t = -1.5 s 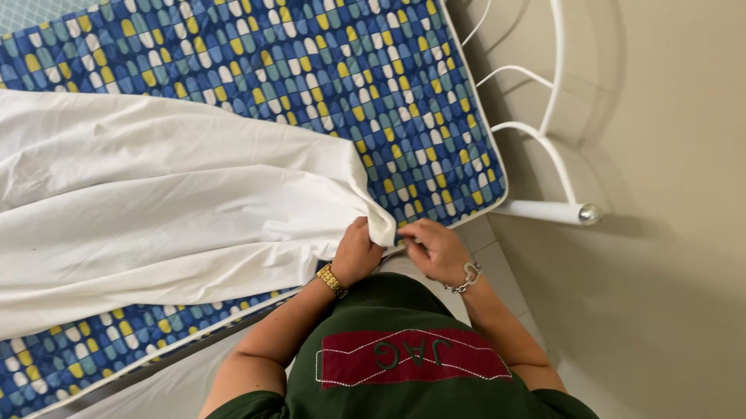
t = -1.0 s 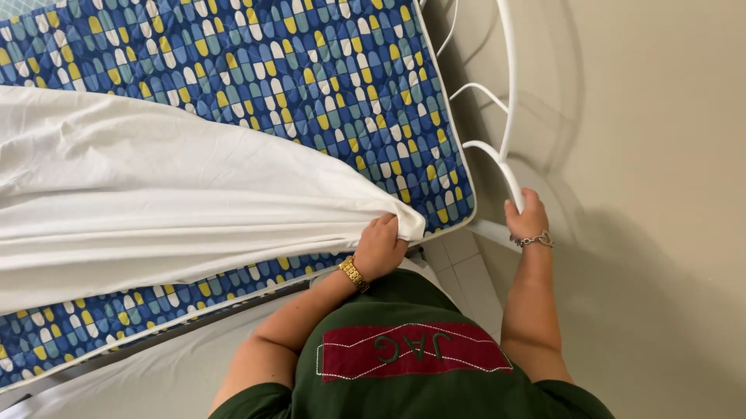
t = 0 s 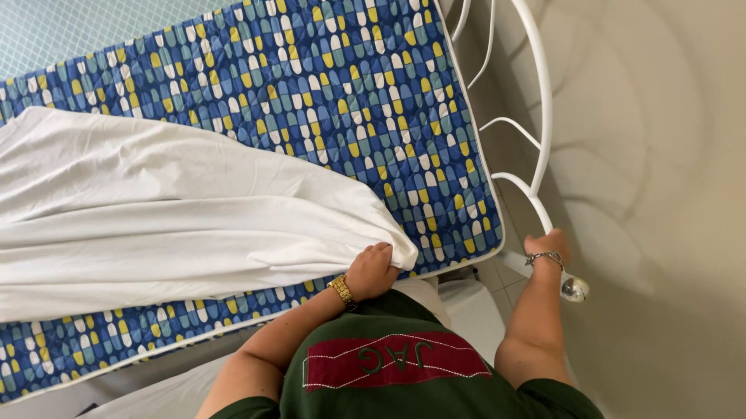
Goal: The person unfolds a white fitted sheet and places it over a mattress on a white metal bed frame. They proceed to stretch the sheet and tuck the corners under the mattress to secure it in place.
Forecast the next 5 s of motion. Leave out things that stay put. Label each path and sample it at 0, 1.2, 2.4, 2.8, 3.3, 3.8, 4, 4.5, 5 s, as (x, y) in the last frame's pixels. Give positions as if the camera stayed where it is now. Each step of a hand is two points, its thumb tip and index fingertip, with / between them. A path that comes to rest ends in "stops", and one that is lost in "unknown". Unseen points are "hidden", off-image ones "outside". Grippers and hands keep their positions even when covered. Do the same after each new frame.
white fitted sheet: (169, 215) (242, 285) (228, 275) (242, 271) (262, 265) (289, 275) (294, 283) (225, 258) (215, 268)
white metal bed frame: (544, 111) (551, 101) (531, 73) (534, 68) (547, 64) (538, 65) (531, 50) (526, 59) (528, 56)
left hand: (395, 266)/(390, 260) (540, 313)/(531, 310) (475, 299)/(465, 285) (483, 288)/(473, 277) (525, 278)/(514, 274) (524, 274)/(513, 269) (525, 277)/(513, 269) (480, 279)/(472, 270) (454, 288)/(450, 280)
right hand: (530, 238)/(550, 237) (460, 232)/(456, 208) (523, 206)/(517, 201) (522, 199)/(517, 195) (520, 185)/(519, 181) (512, 179)/(511, 176) (511, 177)/(509, 174) (512, 177)/(512, 174) (509, 170)/(512, 166)

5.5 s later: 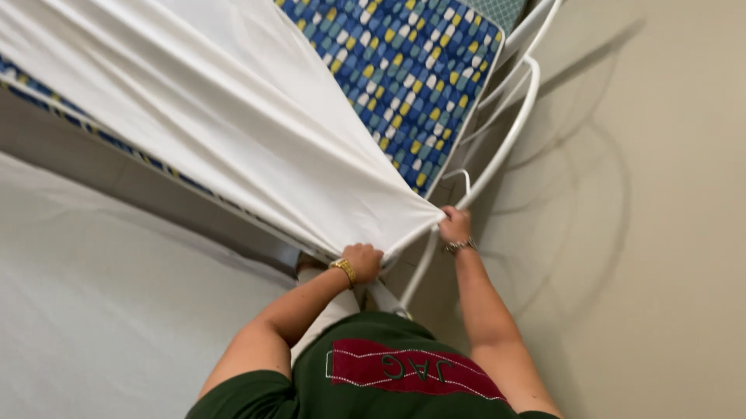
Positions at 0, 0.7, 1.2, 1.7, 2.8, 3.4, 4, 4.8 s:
white fitted sheet: (233, 116) (257, 161) (258, 155) (293, 141) (345, 144) (394, 165) (352, 158) outside
left hand: (376, 263)/(376, 260) (378, 292)/(372, 290) (411, 286)/(405, 284) (403, 263)/(394, 271) (422, 267)/(413, 259) (492, 299)/(489, 298) (436, 411)/(433, 399) (487, 83)/(482, 91)
right hand: (439, 215)/(441, 210) (387, 241)/(379, 233) (365, 193)/(368, 165) (414, 106)/(410, 105) (453, 171)/(454, 158) (452, 135)/(454, 124) (416, 101)/(412, 94) outside

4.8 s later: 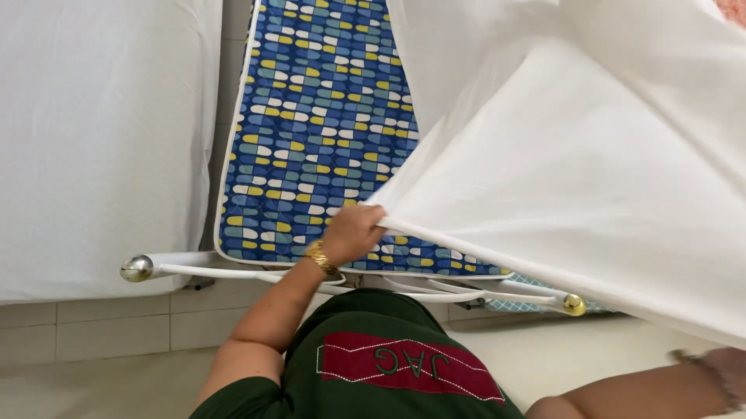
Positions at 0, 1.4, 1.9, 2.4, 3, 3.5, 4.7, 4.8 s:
white fitted sheet: (571, 163) (366, 44) (377, 143) (363, 150) (358, 127) (361, 126) (370, 117) (381, 120)
left hand: (389, 224)/(381, 224) (54, 5)/outside (186, 218)/(196, 215) (205, 252)/(205, 246) (295, 250)/(285, 239) (396, 251)/(390, 248) (409, 257)/(395, 261) (417, 258)/(403, 264)

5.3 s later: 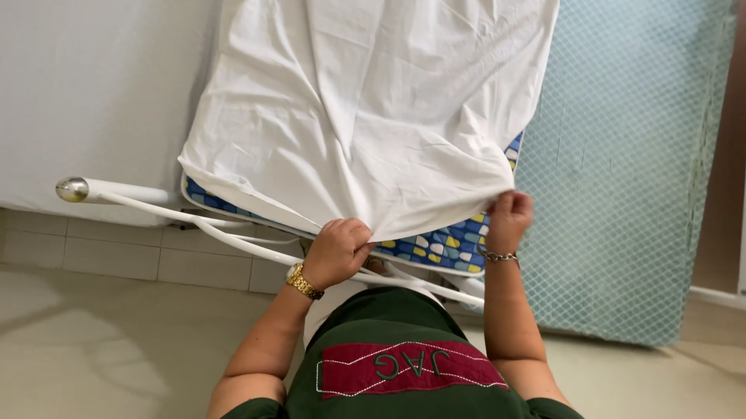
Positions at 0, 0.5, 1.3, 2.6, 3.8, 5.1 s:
white fitted sheet: (373, 111) (387, 133) (392, 137) (406, 155) (398, 144) (403, 136)
left hand: (373, 244)/(364, 243) (387, 258)/(396, 248) (378, 260)/(366, 261) (345, 239)/(364, 226) (399, 248)/(382, 251) (424, 256)/(426, 254)
right hand: (503, 191)/(498, 198) (457, 218)/(440, 202) (546, 216)/(519, 196) (553, 259)/(561, 249) (528, 280)/(533, 277) (499, 231)/(507, 231)

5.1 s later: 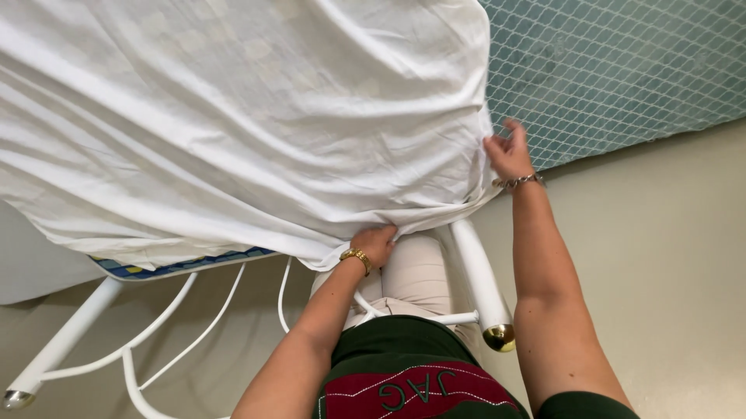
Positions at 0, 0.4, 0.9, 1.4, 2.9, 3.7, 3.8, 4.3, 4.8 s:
white fitted sheet: (256, 122) (252, 117) (254, 122) (277, 142) (198, 150) (174, 148) stops
left hand: (390, 242)/(393, 231) (400, 241)/(395, 232) (396, 241)/(390, 243) (405, 236)/(396, 233) (281, 367)/(267, 354) (247, 415)/(244, 408) (247, 414)/(245, 406) outside (136, 378)/(133, 372)
right hand: (488, 140)/(503, 125) (486, 142)/(466, 149) (478, 175)/(475, 170) (472, 201)/(479, 187) (359, 338)/(351, 314) (286, 408)/(282, 390) (281, 414)/(278, 395) outside (167, 404)/(167, 394)

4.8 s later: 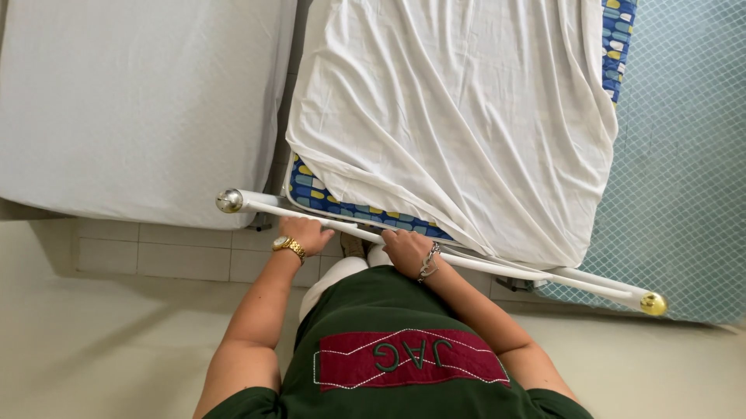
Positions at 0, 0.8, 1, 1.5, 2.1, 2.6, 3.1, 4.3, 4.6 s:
white fitted sheet: (455, 122) (455, 122) (455, 122) (455, 122) (455, 122) (391, 125) (388, 120) (390, 153) (378, 152)
left hand: (333, 234)/(318, 235) (326, 211)/(311, 217) (325, 208)/(309, 218) (322, 204)/(306, 216) (332, 209)/(328, 202) (347, 199)/(362, 184) (362, 171)/(366, 172) (330, 222)/(345, 229) (326, 214)/(333, 213)
right hand: (384, 250)/(391, 241) (382, 240)/(387, 236) (378, 239)/(381, 234) (371, 223)/(377, 221) (390, 216)/(403, 214) (402, 205)/(418, 197) (408, 202)/(421, 196) (412, 253)/(406, 254) (396, 258)/(392, 259)

